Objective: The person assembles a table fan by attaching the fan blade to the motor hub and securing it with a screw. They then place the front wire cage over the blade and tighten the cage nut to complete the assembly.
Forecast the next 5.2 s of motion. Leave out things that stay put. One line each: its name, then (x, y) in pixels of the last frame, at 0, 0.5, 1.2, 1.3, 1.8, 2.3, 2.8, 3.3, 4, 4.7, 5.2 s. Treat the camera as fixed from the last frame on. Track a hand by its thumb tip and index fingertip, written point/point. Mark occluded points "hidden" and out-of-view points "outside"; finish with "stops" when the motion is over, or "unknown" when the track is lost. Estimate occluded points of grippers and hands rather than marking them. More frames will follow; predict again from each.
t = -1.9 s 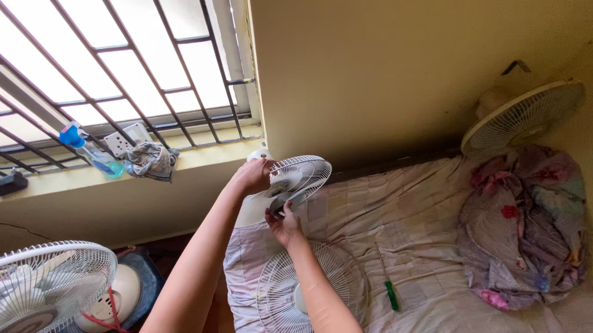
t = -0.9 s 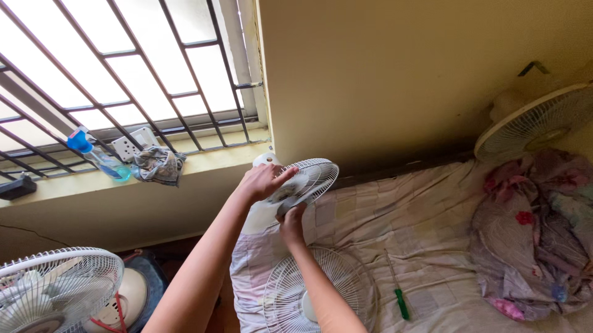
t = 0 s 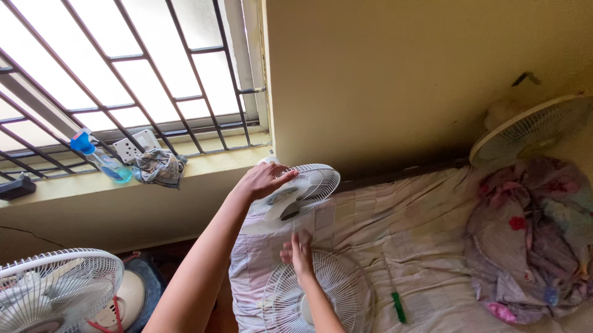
white wire front fan cage with OPTIMA badge: (315, 305) (315, 305) (315, 305) (315, 305) (315, 305) (315, 305) (315, 305) (312, 300) (332, 295) outside outside
left hand: (298, 174)/(290, 174) (291, 181)/(279, 174) (234, 215)/(243, 193) (235, 216)/(245, 193) (240, 297)/(218, 267) outside outside (262, 296)/(256, 293) (263, 298)/(271, 302) outside outside
right hand: (296, 234)/(301, 232) (312, 315)/(311, 311) (308, 328)/(307, 324) (310, 327)/(309, 323) outside/(316, 332) outside (357, 309)/(346, 313) (365, 288)/(370, 287) (395, 291)/(390, 283) outside/(376, 325) outside/(375, 332)

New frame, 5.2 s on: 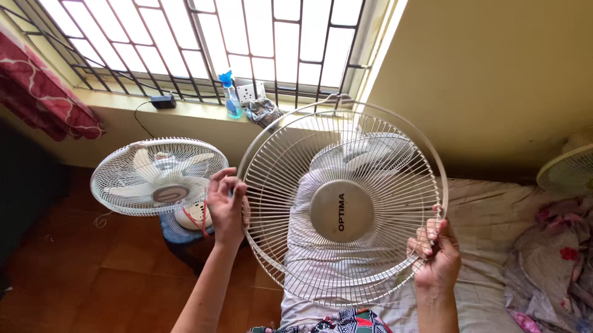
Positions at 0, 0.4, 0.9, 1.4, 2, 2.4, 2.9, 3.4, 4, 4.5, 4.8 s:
white wire front fan cage with OPTIMA badge: (341, 210) (335, 169) (316, 155) (323, 155) (347, 163) (360, 159) (331, 132) (334, 135) (342, 130) (335, 122) (340, 133)
left hand: (242, 189)/(233, 176) (229, 193)/(247, 189) (215, 190)/(227, 200) (224, 183)/(238, 179) (204, 188)/(227, 181) (209, 199)/(210, 173) (196, 189)/(213, 176) (196, 182)/(227, 183) (186, 177)/(225, 179) (189, 184)/(225, 193) (189, 189)/(227, 183)
right hand: (446, 222)/(437, 209) (447, 184)/(443, 174) (429, 198)/(418, 182) (442, 208)/(432, 201) (484, 226)/(470, 234) (489, 227)/(477, 204) (409, 222)/(453, 185) (402, 218)/(443, 176) (404, 219)/(441, 180) (400, 222)/(436, 178) (399, 222)/(436, 182)

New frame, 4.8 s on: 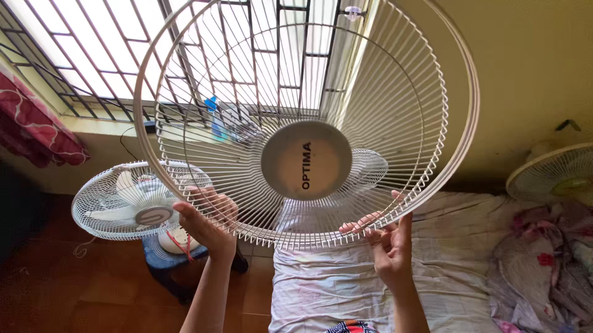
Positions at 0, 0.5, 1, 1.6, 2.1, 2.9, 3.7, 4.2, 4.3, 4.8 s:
white wire front fan cage with OPTIMA badge: (306, 152) (309, 159) (305, 167) (302, 180) (289, 192) (284, 219) (309, 228) (299, 233) (298, 231) (307, 239)
left hand: (170, 208)/(207, 201) (193, 185)/(200, 178) (175, 187)/(195, 182) (180, 204)/(170, 188) (163, 207)/(169, 187) (173, 206)/(184, 195) (188, 207)/(200, 200) (181, 207)/(190, 206) (180, 210)/(190, 205) (189, 210)/(210, 205)
right hand: (365, 230)/(394, 192) (360, 233)/(390, 198) (367, 239)/(385, 203) (390, 246)/(397, 226) (417, 240)/(414, 230) (434, 230)/(417, 214) (426, 236)/(417, 222) (417, 241)/(403, 235) (416, 240)/(404, 234) (422, 241)/(408, 237)

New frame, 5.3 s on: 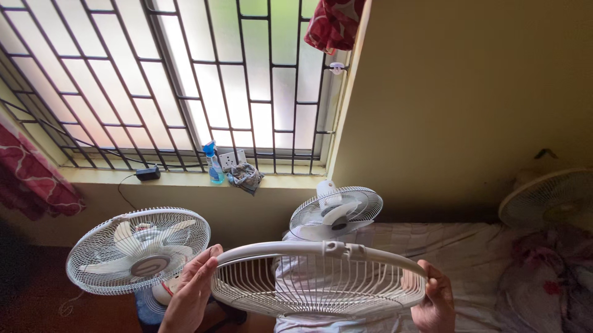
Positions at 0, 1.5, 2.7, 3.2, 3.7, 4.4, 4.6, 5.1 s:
white wire front fan cage with OPTIMA badge: (319, 284) (326, 273) (325, 264) (343, 315) (330, 312) (341, 255) (344, 242) (347, 237)
left hand: (213, 257)/(220, 270) (214, 278)/(238, 270) (203, 270)/(239, 257) (223, 311)/(248, 297) (232, 299)/(253, 293) (270, 262)/(279, 256) (276, 252)/(286, 249) (290, 254)/(290, 251)
right hand: (432, 281)/(416, 280) (454, 277)/(435, 269) (450, 280)/(434, 267) (462, 329)/(447, 308) (442, 326)/(421, 330) (407, 241)/(397, 232) (405, 226)/(396, 218) (397, 218)/(391, 211)

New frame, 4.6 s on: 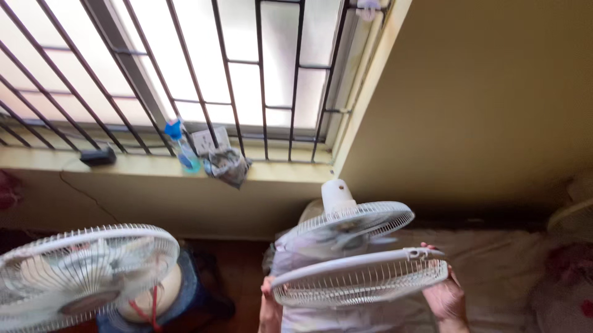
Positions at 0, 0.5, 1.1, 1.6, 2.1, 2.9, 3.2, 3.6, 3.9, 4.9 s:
white wire front fan cage with OPTIMA badge: (358, 280) (356, 257) (356, 244) (353, 243) (345, 238) (344, 233) (345, 235) (343, 236) (348, 238) (350, 242)
left hand: (263, 289)/(277, 282) (282, 274)/(282, 264) (281, 269)/(286, 251) (280, 266)/(278, 248) (282, 256)/(268, 245) (270, 257)/(266, 247) (273, 261)/(267, 248) (273, 260)/(264, 248) (277, 259)/(275, 245) (285, 267)/(273, 249)
right hand: (449, 268)/(431, 248) (426, 241)/(418, 227) (428, 236)/(420, 222) (427, 231)/(420, 222) (422, 230)/(420, 230) (419, 222)/(418, 222) (418, 225)/(417, 224) (414, 227)/(414, 224) (419, 228)/(417, 229) (419, 225)/(415, 223)

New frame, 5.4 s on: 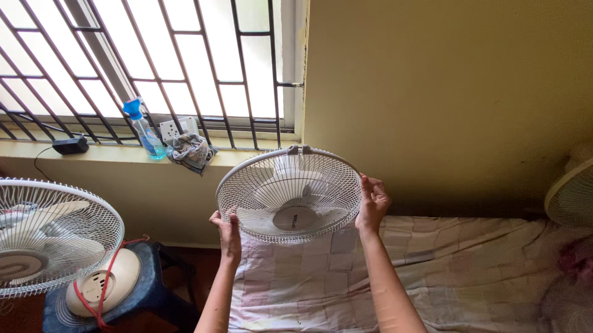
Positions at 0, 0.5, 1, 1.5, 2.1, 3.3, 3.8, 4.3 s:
left hand: (232, 215)/(222, 208) (234, 210)/(225, 207) (259, 218)/(232, 196) (259, 210)/(219, 195) (256, 214)/(233, 190) (291, 195)/(283, 141) stops
right hand: (365, 179)/(362, 178) (366, 180)/(359, 180) (336, 209)/(353, 181) (333, 211)/(350, 190) (333, 213)/(349, 191) (337, 209)/(350, 182) (339, 208)/(350, 188) (372, 290)/(394, 278)

